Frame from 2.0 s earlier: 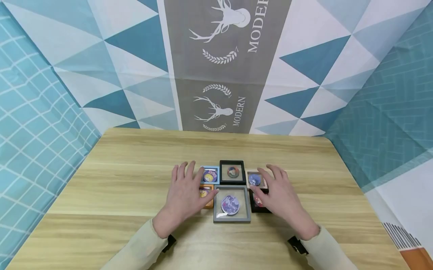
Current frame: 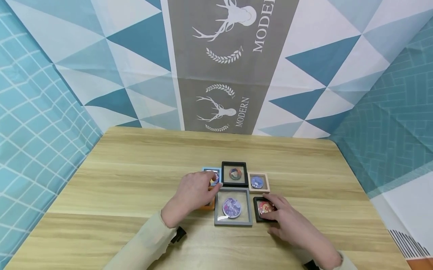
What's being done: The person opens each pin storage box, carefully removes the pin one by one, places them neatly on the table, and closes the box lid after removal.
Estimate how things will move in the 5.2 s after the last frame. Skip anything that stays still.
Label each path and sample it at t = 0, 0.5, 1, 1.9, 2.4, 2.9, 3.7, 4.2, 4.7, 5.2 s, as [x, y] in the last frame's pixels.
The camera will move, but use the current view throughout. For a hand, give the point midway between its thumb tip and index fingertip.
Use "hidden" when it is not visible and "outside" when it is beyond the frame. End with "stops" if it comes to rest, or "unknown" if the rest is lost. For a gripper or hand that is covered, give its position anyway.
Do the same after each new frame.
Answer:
small black display box: [266, 209] [270, 216] [271, 213] [239, 190] [235, 187] [237, 189] [240, 192] [238, 187] stops
round red pin: [267, 209] [270, 217] [271, 214] [239, 190] [235, 187] [235, 189] [240, 196] [238, 191] [237, 187] [239, 187]
left hand: [214, 186] [215, 188] [218, 192] [234, 190] [230, 189] [230, 190] [232, 192] [228, 186] stops
right hand: [261, 226] [265, 232] [265, 224] [235, 202] [238, 202] [240, 193] [248, 175] [247, 167] [236, 185] [235, 186]

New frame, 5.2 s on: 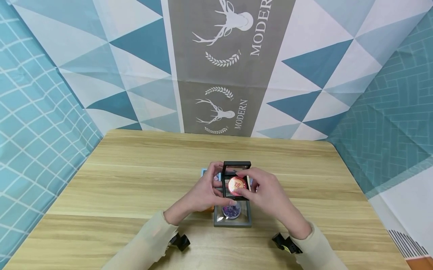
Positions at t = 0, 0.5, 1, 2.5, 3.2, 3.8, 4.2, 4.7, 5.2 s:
small black display box: [236, 183] [233, 180] [220, 170] [223, 173] [230, 181] [230, 183] [230, 183] [233, 181] [233, 182]
round red pin: [237, 186] [241, 186] [231, 208] [219, 238] stops
left hand: [227, 185] [223, 181] [211, 171] [214, 174] [220, 184] [220, 186] [219, 189] [220, 180] [220, 177]
right hand: [233, 185] [241, 184] [230, 206] [217, 237] [241, 187] [241, 181] [238, 181] [238, 176] [239, 177]

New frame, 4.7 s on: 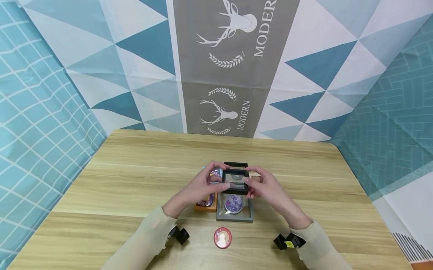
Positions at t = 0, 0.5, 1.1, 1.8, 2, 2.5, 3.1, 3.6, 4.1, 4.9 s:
small black display box: [235, 181] [236, 182] [256, 195] [266, 210] [264, 210] stops
small beige display box: [260, 184] [260, 184] [260, 184] [260, 184] [260, 184] [260, 184] [260, 184] [262, 185] [249, 186] [237, 182]
round blue pin: [258, 184] [258, 184] [258, 184] [258, 184] [258, 184] [258, 184] [259, 184] [261, 184] [248, 186] [235, 182]
left hand: [223, 180] [223, 177] [227, 188] [227, 190] [227, 190] [227, 191] [226, 191] [226, 192] [227, 188] [227, 183]
right hand: [241, 176] [242, 178] [257, 188] [268, 202] [267, 204] [268, 193] [257, 190] [259, 190] [247, 191] [237, 181]

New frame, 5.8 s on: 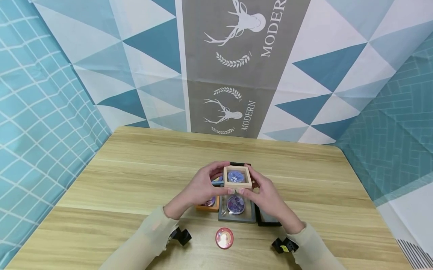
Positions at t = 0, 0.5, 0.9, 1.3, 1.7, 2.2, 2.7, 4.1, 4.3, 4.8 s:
small beige display box: [237, 178] [238, 177] [239, 176] [239, 177] [239, 177] [238, 177] [238, 177] [235, 180] [231, 181] [229, 183]
round blue pin: [236, 178] [237, 177] [238, 176] [237, 176] [238, 176] [237, 177] [236, 176] [233, 179] [230, 181] [227, 185]
left hand: [228, 178] [228, 179] [230, 180] [229, 178] [230, 179] [229, 179] [229, 179] [225, 171] [221, 168] [218, 169]

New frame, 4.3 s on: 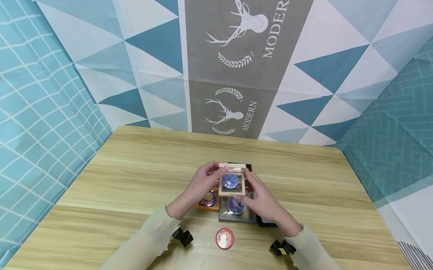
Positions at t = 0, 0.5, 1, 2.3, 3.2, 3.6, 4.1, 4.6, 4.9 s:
small beige display box: [232, 181] [230, 183] [234, 190] [227, 187] [228, 188] [234, 186] [237, 185] stops
round blue pin: [231, 181] [228, 185] [233, 192] [243, 235] [243, 241] stops
left hand: [222, 168] [219, 169] [224, 176] [218, 173] [221, 175] [224, 179] [227, 185] [227, 176] [227, 179]
right hand: [234, 182] [237, 182] [230, 195] [237, 232] [243, 204] [246, 175] [243, 174] stops

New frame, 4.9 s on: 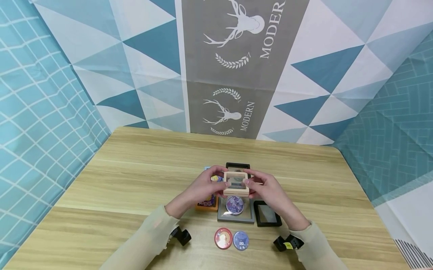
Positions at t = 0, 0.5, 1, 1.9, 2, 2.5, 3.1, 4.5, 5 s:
small beige display box: [236, 184] [236, 185] [243, 185] [266, 184] stops
large gray display box with purple pin: [235, 205] [235, 205] [235, 205] [235, 205] [235, 205] [235, 204] [237, 209] [236, 181] [237, 176]
left hand: [225, 179] [227, 180] [227, 180] [226, 189] [226, 192] [222, 211] [222, 217] [220, 184] [218, 179]
right hand: [241, 177] [240, 178] [247, 177] [270, 179] [270, 179] [268, 178] [268, 178] [247, 170] [241, 174]

